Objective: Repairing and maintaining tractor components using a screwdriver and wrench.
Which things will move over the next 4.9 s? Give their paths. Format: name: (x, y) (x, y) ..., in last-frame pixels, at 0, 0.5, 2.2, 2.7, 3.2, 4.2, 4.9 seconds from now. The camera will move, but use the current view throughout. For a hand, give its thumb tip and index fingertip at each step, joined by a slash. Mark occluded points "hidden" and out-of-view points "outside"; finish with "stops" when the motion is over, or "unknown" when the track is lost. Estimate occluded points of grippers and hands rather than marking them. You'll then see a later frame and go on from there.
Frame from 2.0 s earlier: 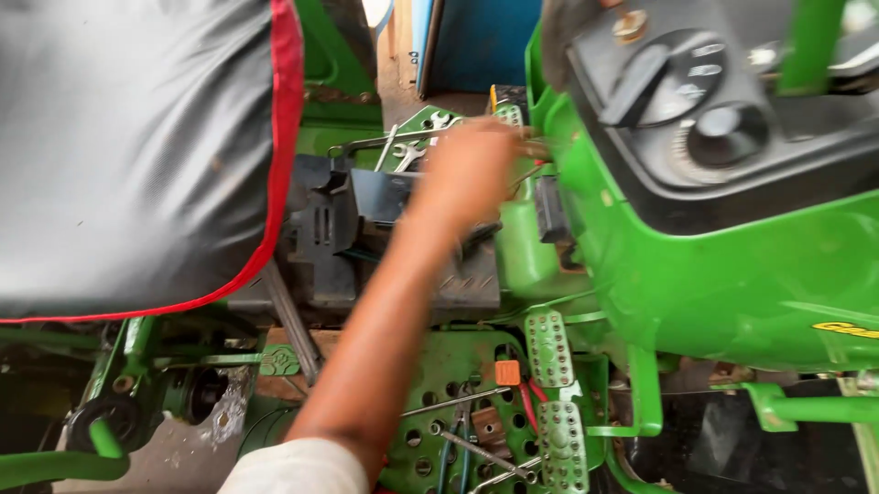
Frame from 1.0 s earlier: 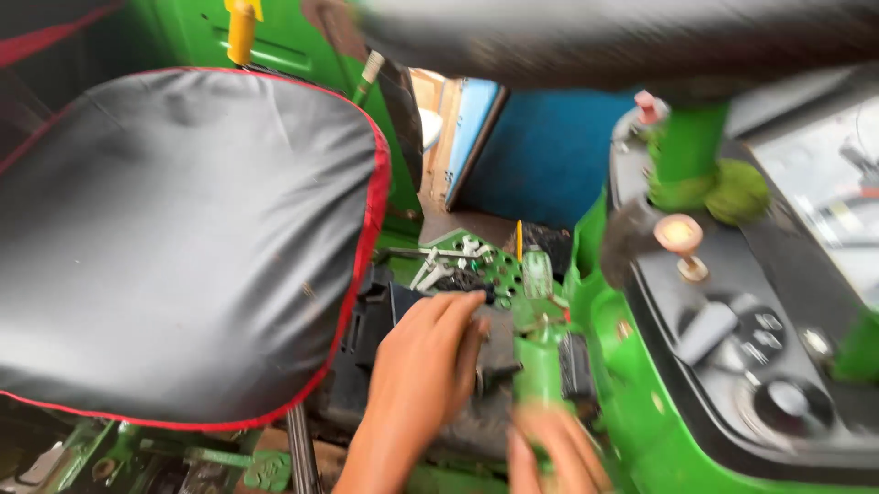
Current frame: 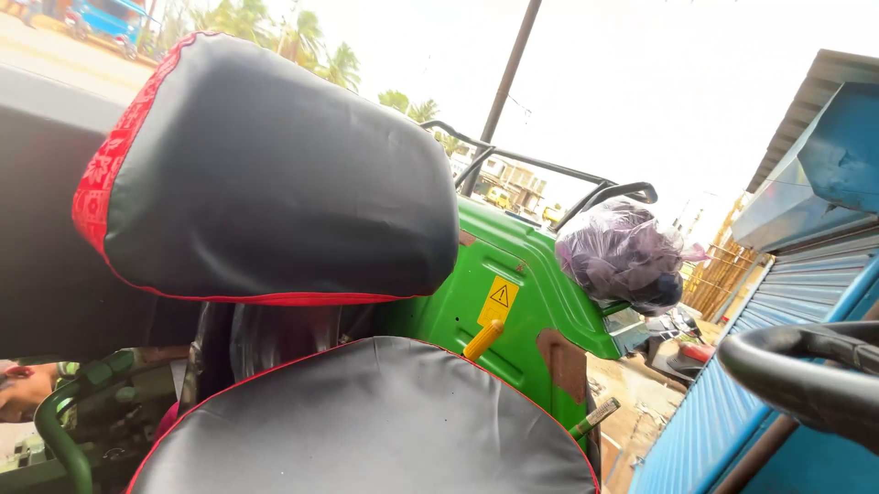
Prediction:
right hand: (583, 463)/(596, 459) (602, 478)/(618, 475) unknown

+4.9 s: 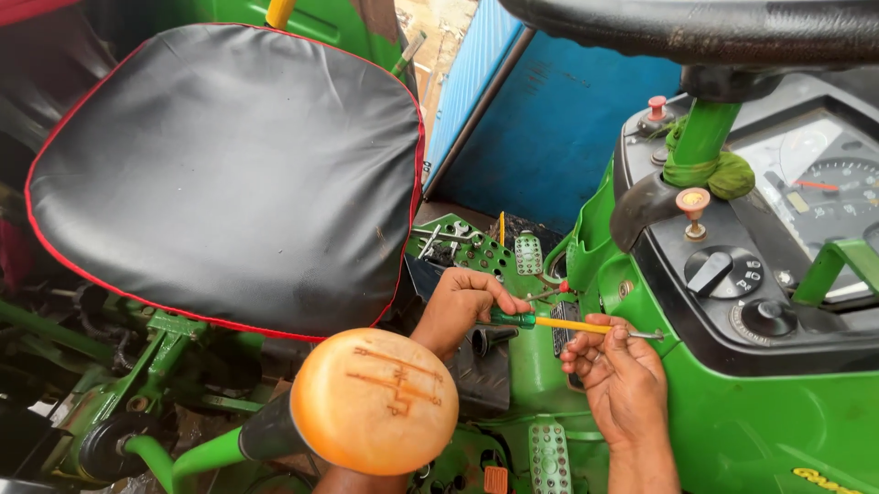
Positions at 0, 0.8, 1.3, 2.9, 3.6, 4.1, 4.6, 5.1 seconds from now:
screwdriver with green handle and yellow shaft: (560, 324) (565, 300) (596, 302) hidden (577, 316) (576, 318) (570, 314) (574, 322)
short dark metal screw: (658, 335) (661, 318) (675, 312) hidden (670, 316) (677, 315) (672, 314) (676, 328)
left hand: (493, 302)/(510, 311) (523, 271)/(539, 254) (519, 225)/(540, 233) unknown
right hand: (619, 326)/(592, 321) (630, 311)/(607, 308) (501, 304)/(504, 277) unknown

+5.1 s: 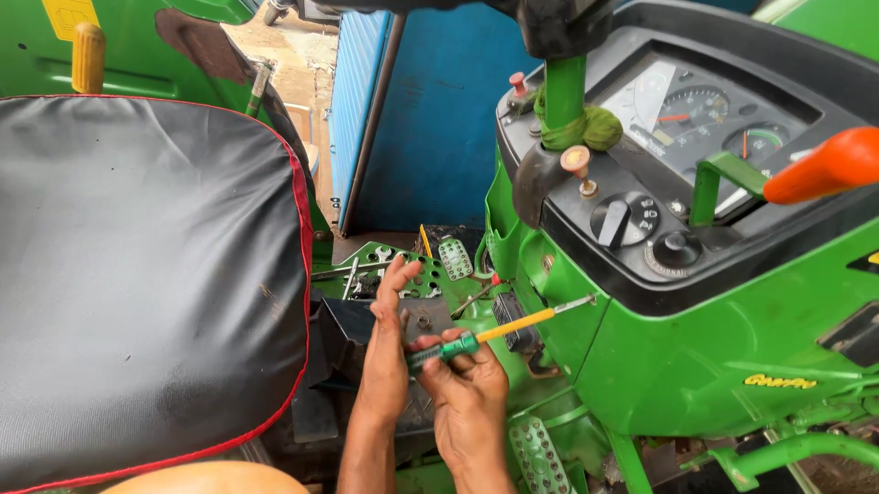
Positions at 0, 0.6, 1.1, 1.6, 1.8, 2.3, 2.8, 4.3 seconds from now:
screwdriver with green handle and yellow shaft: (496, 332) (503, 331) (490, 326) (498, 326) (500, 330) (496, 336) (506, 334) (481, 341)
short dark metal screw: (592, 298) (598, 295) (579, 294) (590, 289) (591, 293) (585, 298) (593, 301) (572, 295)
left hand: (373, 303)/(414, 267) (380, 303)/(412, 264) (361, 301)/(399, 263) (356, 304)/(401, 262) (356, 308)/(400, 266) (367, 308)/(410, 275) (441, 353)/(449, 361) (439, 397)/(429, 361)
right hand: (429, 358)/(445, 331) (465, 343)/(466, 321) (458, 344)/(455, 306) (463, 342)/(461, 314) (463, 341)/(466, 329) (495, 332)/(498, 309) (532, 323)/(534, 305) (534, 309)/(516, 309)

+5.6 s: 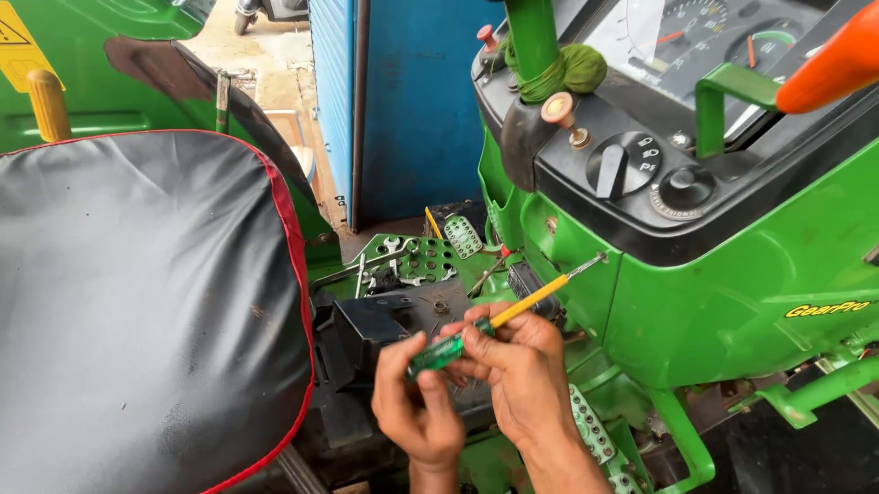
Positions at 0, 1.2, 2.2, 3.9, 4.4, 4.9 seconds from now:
screwdriver with green handle and yellow shaft: (504, 317) (498, 314) (500, 306) (517, 474) (588, 435) (635, 409)
short dark metal screw: (602, 255) (586, 264) (590, 252) hidden hidden (175, 198)
left hand: (426, 364)/(419, 335) (405, 351)/(421, 361) (417, 341)/(425, 331) (483, 319)/(513, 308) (283, 251)/(282, 223) (200, 206)/(196, 180)
right hand: (472, 327)/(470, 316) (472, 333)/(465, 301) (516, 292)/(513, 285) (557, 423)/(534, 406) unknown

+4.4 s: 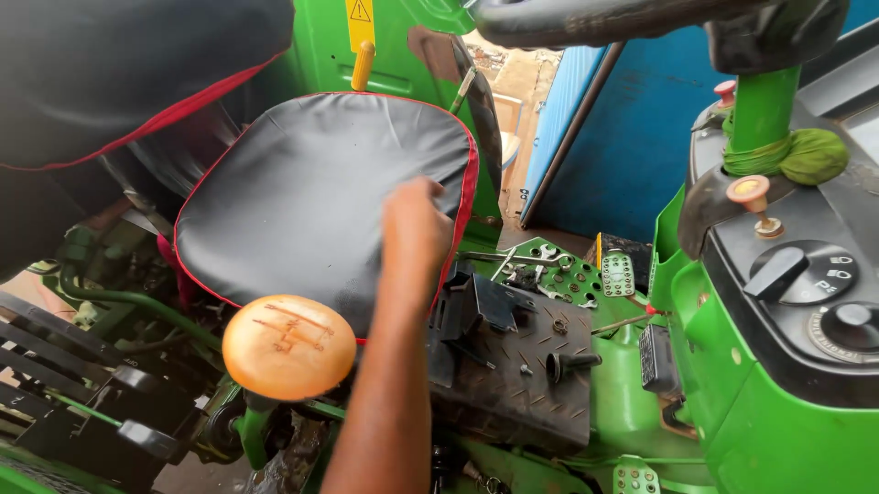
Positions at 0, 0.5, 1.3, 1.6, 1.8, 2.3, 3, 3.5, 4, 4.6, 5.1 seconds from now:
screwdriver with green handle and yellow shaft: outside outside (564, 191) (566, 181) (572, 179) (569, 185) (594, 188) (591, 184) (585, 194) (582, 180) (576, 180)
short dark metal screw: hidden (386, 146) (344, 179) stops
short dark metal screw: hidden hidden hidden (637, 168) (637, 168) (641, 180) (664, 177) (657, 180) (650, 185) (647, 169) (652, 171)
left hand: (433, 212)/(442, 190) (394, 156)/(400, 137) (523, 176)/(507, 183) (508, 181)/(512, 186) (508, 181)/(511, 186) (509, 173)/(520, 182) (517, 157)/(550, 185) (504, 142)/(536, 159) (502, 140)/(533, 157) (497, 137)/(528, 153) (502, 140)/(538, 152)

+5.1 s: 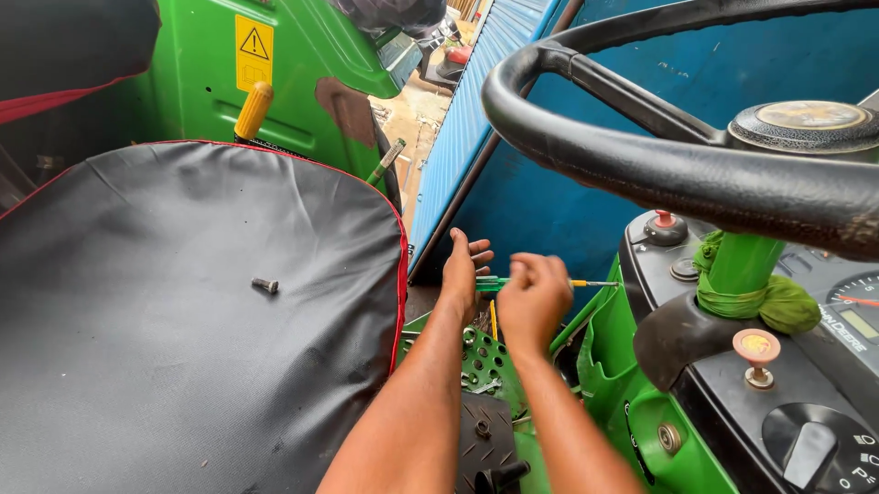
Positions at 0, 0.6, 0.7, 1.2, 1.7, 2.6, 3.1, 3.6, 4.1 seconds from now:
left hand: (456, 229)/(490, 242) (456, 231)/(492, 243) (455, 232)/(491, 246) (477, 282)/(473, 269) (476, 270)/(471, 258) (477, 270)/(474, 267) (478, 272)/(481, 270) (478, 268)/(478, 262) (466, 244)/(470, 282)
right hand: (516, 269)/(512, 266) (517, 279)/(524, 267) (524, 281)/(531, 265) (534, 276)/(537, 276) (555, 275)/(555, 276) (561, 275)/(563, 271) (558, 276)/(565, 270) (562, 273)/(564, 270) (547, 270)/(541, 285)

